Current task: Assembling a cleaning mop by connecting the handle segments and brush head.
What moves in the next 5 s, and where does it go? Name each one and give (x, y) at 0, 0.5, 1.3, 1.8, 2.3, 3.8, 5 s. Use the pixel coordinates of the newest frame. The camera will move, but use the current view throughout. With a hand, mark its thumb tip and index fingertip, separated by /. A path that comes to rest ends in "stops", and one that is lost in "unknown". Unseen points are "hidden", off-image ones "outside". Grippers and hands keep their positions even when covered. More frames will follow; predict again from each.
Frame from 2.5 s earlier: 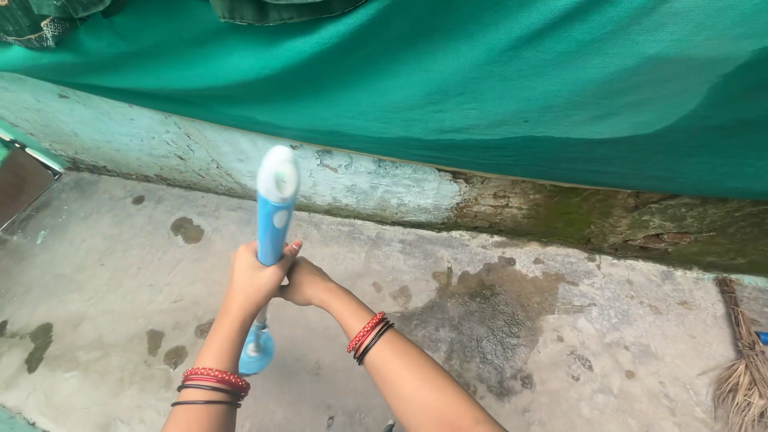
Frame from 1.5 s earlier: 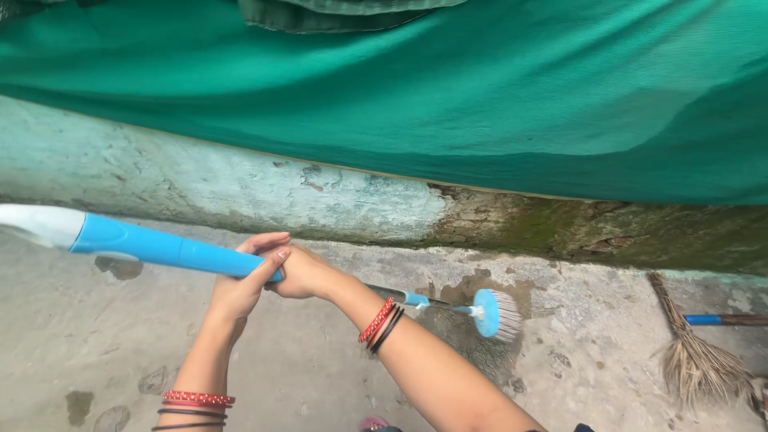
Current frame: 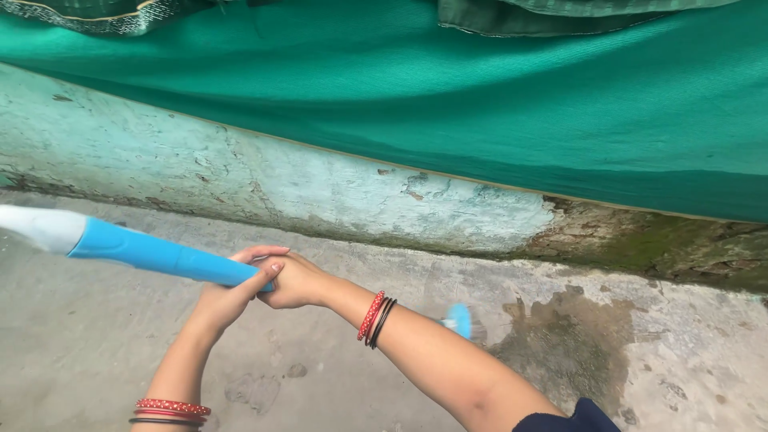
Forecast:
blue and white long-handled scrub brush: (288, 288) (207, 275) (247, 238) (179, 225) (157, 222) (9, 238) outside
left hand: (277, 263)/(283, 251) (250, 262)/(253, 252) (231, 219)/(243, 210) (201, 216)/(203, 201) (157, 198)/(163, 194) outside outside
right hand: (260, 293)/(254, 290) (199, 281)/(198, 266) (224, 246)/(231, 247) (176, 244)/(170, 232) (150, 237)/(145, 240) (1, 253)/(2, 249) outside

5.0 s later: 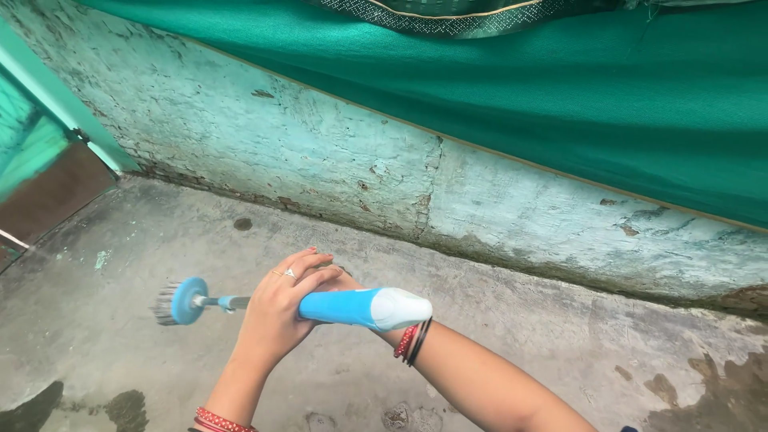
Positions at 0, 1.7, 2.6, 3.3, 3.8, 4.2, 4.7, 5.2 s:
blue and white long-handled scrub brush: (288, 306) (290, 234) (240, 212) (236, 208) (181, 173) (163, 167) (164, 195) (158, 206)
left hand: (328, 301)/(334, 271) (158, 341)/(98, 263) (251, 190)/(274, 169) (193, 179)/(196, 163) (136, 141)/(152, 126) (133, 179)/(162, 166) (107, 177)/(105, 172) (132, 204)/(132, 194)
right hand: (302, 309)/(298, 301) (247, 236)/(264, 250) (218, 216)/(223, 204) (219, 230)/(231, 224) (182, 204)/(191, 192) (125, 208)/(136, 192) (196, 211)/(194, 203) (179, 237)/(183, 219)

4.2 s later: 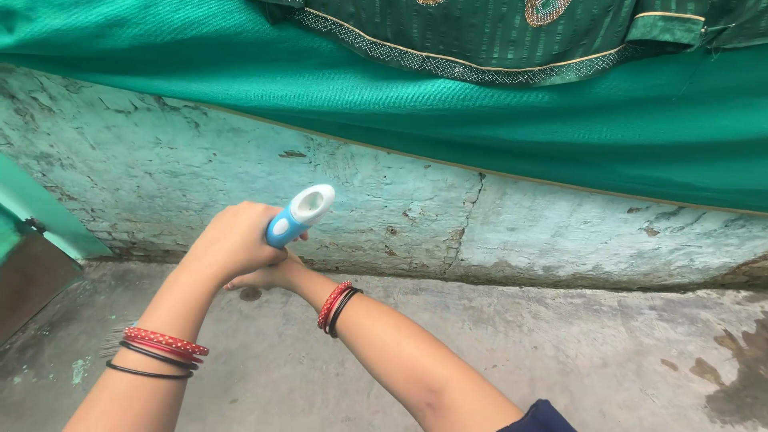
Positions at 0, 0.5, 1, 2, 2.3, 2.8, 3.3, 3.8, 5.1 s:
blue and white long-handled scrub brush: (274, 238) (273, 266) (265, 279) (314, 295) (377, 294) (472, 279) (566, 279) (658, 320) outside
left hand: (275, 258)/(297, 238) (237, 261)/(234, 255) (261, 283)/(259, 273) (282, 286)/(270, 276) (345, 275)/(332, 263) (493, 307)/(491, 292) (593, 280)/(588, 273) (655, 324)/(649, 303) outside
right hand: (226, 288)/(228, 268) (289, 275)/(283, 268) (276, 306)/(274, 287) (317, 307)/(314, 300) (367, 305)/(370, 300) (399, 310)/(395, 297) (540, 285)/(546, 272) (632, 319)/(629, 304) outside

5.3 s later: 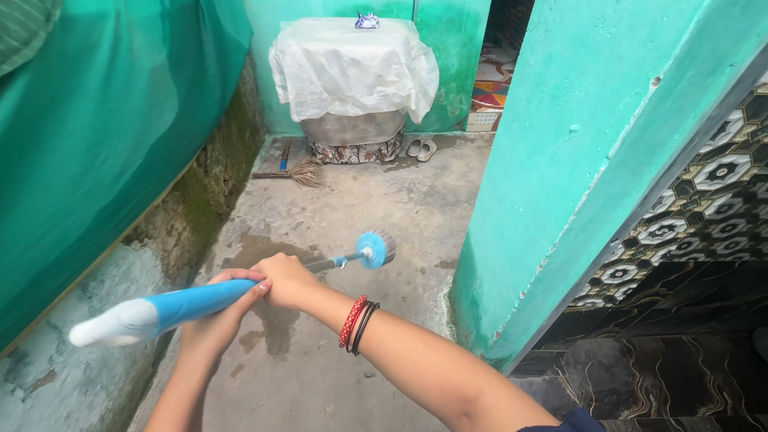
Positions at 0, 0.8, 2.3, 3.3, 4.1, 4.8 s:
blue and white long-handled scrub brush: (269, 286) (220, 277) (264, 199) (341, 97) (313, 95) (393, 61)
left hand: (265, 285)/(260, 281) (239, 277)/(237, 252) (284, 189)/(281, 183) (331, 78)/(328, 76) (342, 61)/(338, 57) (378, 44)/(376, 50)
right hand: (259, 289)/(252, 283) (202, 343)/(186, 327) (258, 242)/(250, 235) (343, 110)/(335, 102) (307, 112)/(306, 113) (390, 76)/(387, 67)

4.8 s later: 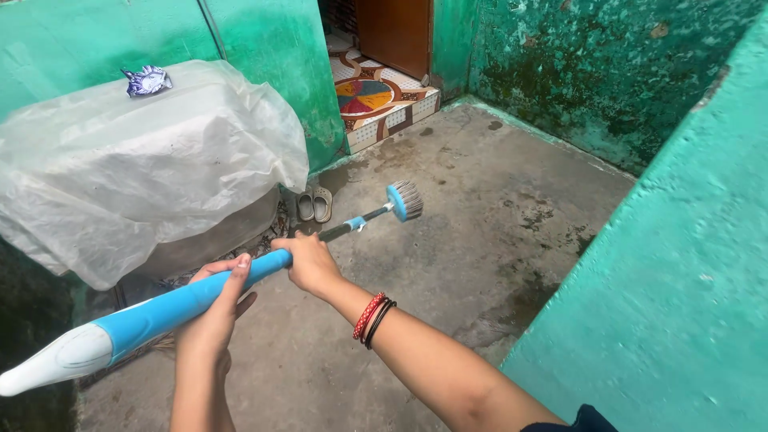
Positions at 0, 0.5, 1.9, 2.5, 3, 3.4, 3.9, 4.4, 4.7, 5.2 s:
blue and white long-handled scrub brush: (289, 256) (234, 310) (260, 227) (237, 251) (392, 128) (413, 123) (336, 126) (391, 100) (440, 69) (398, 107)
left hand: (245, 265)/(244, 269) (262, 249)/(241, 255) (256, 183)/(251, 180) (259, 203)/(255, 198) (359, 125)/(354, 122) (393, 100)/(385, 97) (354, 104)/(346, 94) (366, 68)/(361, 60) (404, 49)/(400, 39) (417, 71)/(416, 65)
right hand: (292, 271)/(275, 258) (226, 346)/(218, 329) (249, 262)/(257, 249) (232, 276)/(237, 272) (383, 130)/(392, 138) (404, 139)/(410, 142) (304, 169)/(304, 171) (377, 119)/(388, 123) (439, 88)/(442, 87) (377, 126)/(382, 134)

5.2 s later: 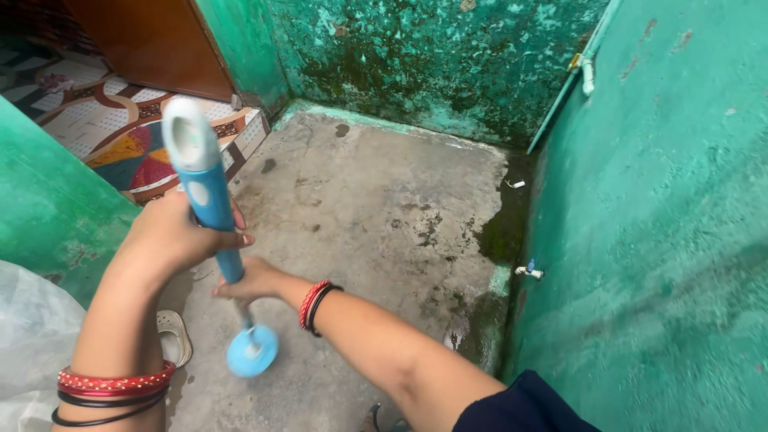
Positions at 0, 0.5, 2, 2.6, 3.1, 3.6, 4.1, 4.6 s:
blue and white long-handled scrub brush: (233, 276) (233, 258) (254, 163) (412, 33) (375, 66) (325, 69) (397, 5) outside
left hand: (241, 245)/(233, 229) (236, 212)/(227, 197) (279, 106)/(266, 92) (368, 21)/(359, 17) (411, 13)/(394, 14) outside outside outside
right hand: (211, 293)/(225, 292) (218, 282)/(229, 276) (250, 205)/(252, 200) (413, 56)/(411, 50) (359, 111)/(357, 97) (312, 115)/(314, 112) (397, 41)/(396, 37) (361, 1)/(371, 11)

